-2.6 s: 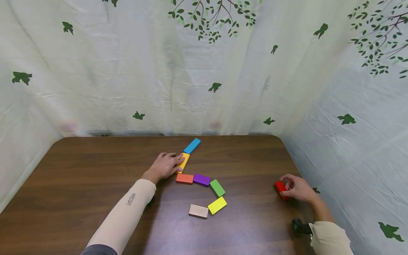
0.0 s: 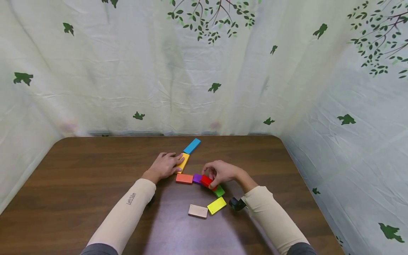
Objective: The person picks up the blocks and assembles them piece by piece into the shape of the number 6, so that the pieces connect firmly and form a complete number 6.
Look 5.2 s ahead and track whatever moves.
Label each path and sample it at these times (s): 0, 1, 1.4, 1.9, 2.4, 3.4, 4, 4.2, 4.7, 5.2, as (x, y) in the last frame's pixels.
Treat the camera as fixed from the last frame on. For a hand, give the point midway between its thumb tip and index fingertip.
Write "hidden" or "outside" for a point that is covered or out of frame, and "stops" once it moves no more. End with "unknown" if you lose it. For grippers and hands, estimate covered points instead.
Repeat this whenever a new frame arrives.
red block: (208, 183) (188, 193) (182, 198) (178, 204) (178, 206) stops
right hand: (200, 181) (181, 191) (174, 196) (170, 202) (170, 206) (171, 207) (171, 206) (173, 204) (181, 201) (188, 203)

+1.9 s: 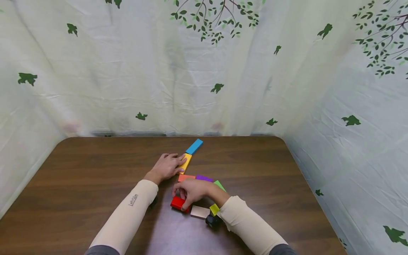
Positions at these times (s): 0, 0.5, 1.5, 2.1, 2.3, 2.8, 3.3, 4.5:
right hand: (172, 203) (173, 207) (173, 208) (174, 207) (175, 205) (183, 202) (190, 204) (194, 213)

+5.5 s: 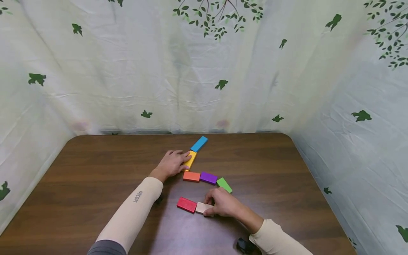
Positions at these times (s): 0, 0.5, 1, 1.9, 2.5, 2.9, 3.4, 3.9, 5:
red block: (187, 205) (187, 205) (187, 205) (187, 205) (187, 205) (187, 206) (187, 205) (186, 205) (180, 198)

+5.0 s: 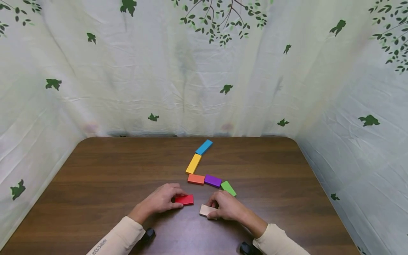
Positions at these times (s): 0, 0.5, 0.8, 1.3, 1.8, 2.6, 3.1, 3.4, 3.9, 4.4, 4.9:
red block: (184, 200) (181, 195) (180, 191) (179, 188) (179, 186) (178, 184) (180, 181) (181, 180) stops
left hand: (180, 201) (177, 196) (176, 193) (176, 189) (177, 186) (175, 184) (177, 182) (178, 180) stops

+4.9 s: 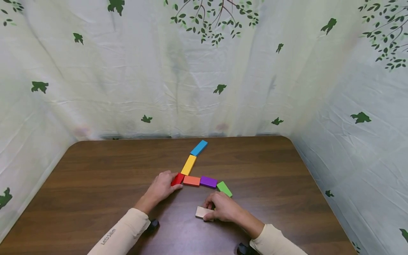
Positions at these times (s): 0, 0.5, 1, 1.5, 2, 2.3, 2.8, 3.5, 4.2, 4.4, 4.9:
natural wood block: (205, 213) (205, 213) (205, 213) (205, 213) (205, 213) (205, 213) (205, 213) (205, 213) (204, 213) (202, 212) (193, 208)

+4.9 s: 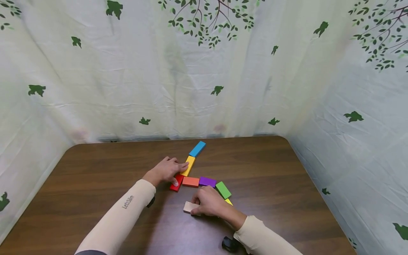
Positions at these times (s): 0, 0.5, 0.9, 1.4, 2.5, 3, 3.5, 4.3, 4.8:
natural wood block: (193, 208) (184, 204) (179, 202) (176, 200) stops
right hand: (186, 209) (178, 205) (174, 204) (171, 203) (168, 199) (168, 199) (168, 200) (167, 198) (181, 195)

